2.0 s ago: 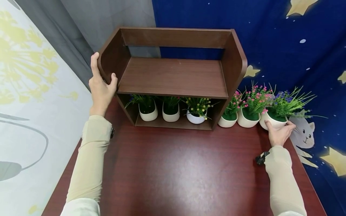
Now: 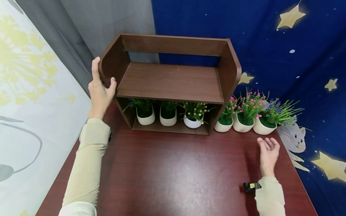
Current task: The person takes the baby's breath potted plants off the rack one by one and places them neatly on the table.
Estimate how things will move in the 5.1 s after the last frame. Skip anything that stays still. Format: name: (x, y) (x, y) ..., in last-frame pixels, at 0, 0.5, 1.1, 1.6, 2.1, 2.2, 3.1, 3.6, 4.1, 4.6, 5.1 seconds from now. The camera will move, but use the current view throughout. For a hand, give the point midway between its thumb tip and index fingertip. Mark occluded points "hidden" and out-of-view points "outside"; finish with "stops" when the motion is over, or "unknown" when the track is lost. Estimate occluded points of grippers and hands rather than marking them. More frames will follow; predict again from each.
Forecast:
yellow-flowered plant in round white pot: (194, 115) (194, 115) (194, 115) (194, 115) (194, 115) (195, 115) (195, 117) (195, 125) (202, 131) (217, 140) (235, 145)
right hand: (263, 139) (228, 144) (210, 142) (195, 130) (194, 124) (194, 123) (193, 122) (194, 131) (201, 138) (215, 147) (233, 152)

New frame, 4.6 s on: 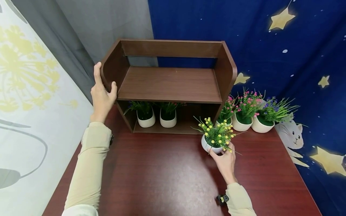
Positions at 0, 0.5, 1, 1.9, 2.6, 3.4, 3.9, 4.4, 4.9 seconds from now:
yellow-flowered plant in round white pot: (216, 139) (234, 143) (259, 142) (276, 138) stops
right hand: (214, 146) (233, 150) (257, 149) (273, 144) (275, 150) (227, 150) (182, 132) (170, 122) (167, 119)

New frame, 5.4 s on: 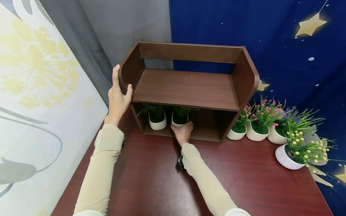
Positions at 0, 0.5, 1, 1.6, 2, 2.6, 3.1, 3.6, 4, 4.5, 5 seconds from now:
pink-flowered plant in cream pot: (181, 117) (182, 117) (187, 126) (207, 149) (225, 158) (259, 158) (270, 154) (273, 151) (272, 148) stops
right hand: (179, 122) (179, 124) (186, 135) (205, 161) (223, 171) (254, 169) (265, 166) (267, 162) (267, 161) (268, 160) (276, 173)

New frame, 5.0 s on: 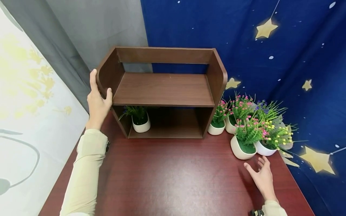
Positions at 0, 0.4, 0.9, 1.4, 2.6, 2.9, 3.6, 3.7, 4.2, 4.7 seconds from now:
purple-flowered plant in lettered cream pot: (140, 119) (140, 119) (140, 119) (139, 119) (141, 121) (144, 122) (157, 128) (162, 131) (177, 145) (200, 151)
right hand: (252, 160) (216, 161) (155, 141) (139, 123) (142, 127) (145, 128) (159, 135) (163, 138) (179, 153) (201, 159)

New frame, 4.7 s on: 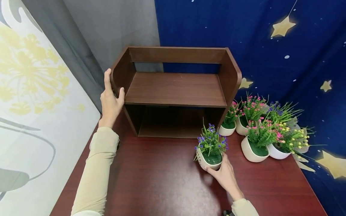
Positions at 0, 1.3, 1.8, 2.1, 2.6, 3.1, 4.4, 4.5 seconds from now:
purple-flowered plant in lettered cream pot: (210, 151) (234, 141) stops
right hand: (211, 159) (235, 149) (233, 149) (233, 150) (239, 162) (240, 165) (237, 155) (236, 154)

